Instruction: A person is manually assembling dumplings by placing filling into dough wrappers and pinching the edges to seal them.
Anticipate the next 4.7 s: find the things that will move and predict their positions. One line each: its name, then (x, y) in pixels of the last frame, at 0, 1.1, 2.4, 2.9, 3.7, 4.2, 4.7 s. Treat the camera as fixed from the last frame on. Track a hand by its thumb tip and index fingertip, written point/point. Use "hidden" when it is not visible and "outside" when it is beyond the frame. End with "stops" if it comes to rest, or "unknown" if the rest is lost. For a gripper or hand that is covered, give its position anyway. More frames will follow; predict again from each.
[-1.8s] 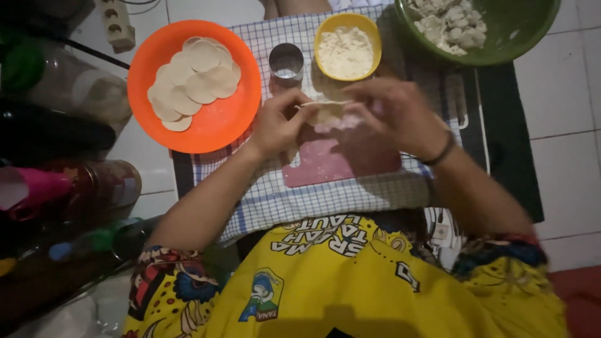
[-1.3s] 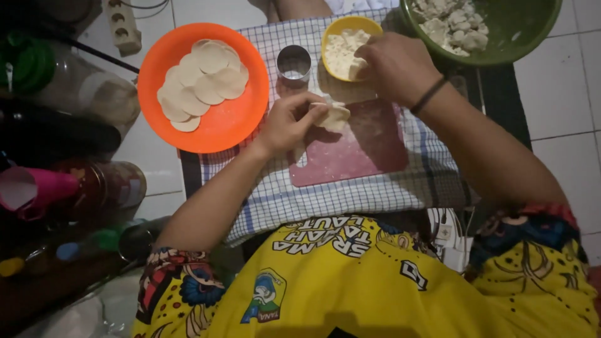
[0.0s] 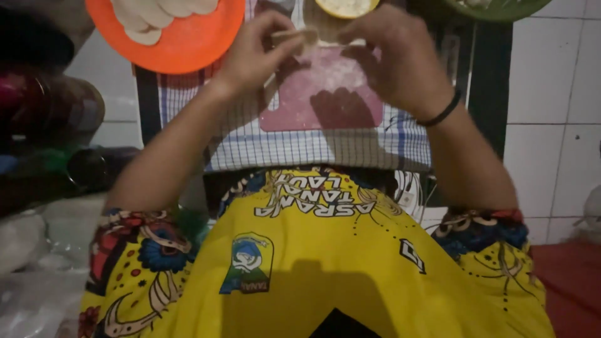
right hand: (347, 43)/(343, 38) (335, 52)/(339, 39) (334, 86)/(325, 69) (296, 126)/(315, 72) (313, 144)/(329, 93) (298, 153)/(307, 97) (289, 135)/(300, 75)

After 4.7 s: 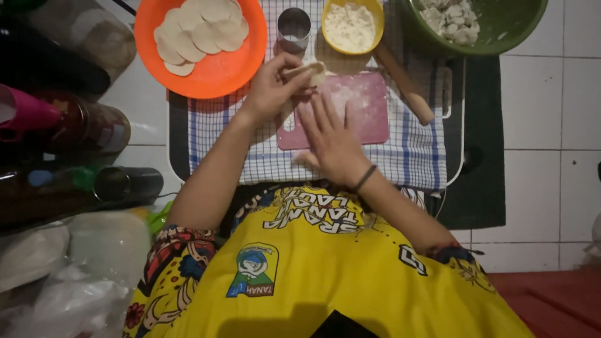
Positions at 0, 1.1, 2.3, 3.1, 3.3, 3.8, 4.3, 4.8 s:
right hand: (292, 155)/(303, 102) (303, 143)/(309, 98) (313, 142)/(324, 97) (347, 85)/(355, 88) (332, 99)/(335, 81) (342, 78)/(345, 77) (343, 77)/(339, 81) (361, 64)/(359, 80)

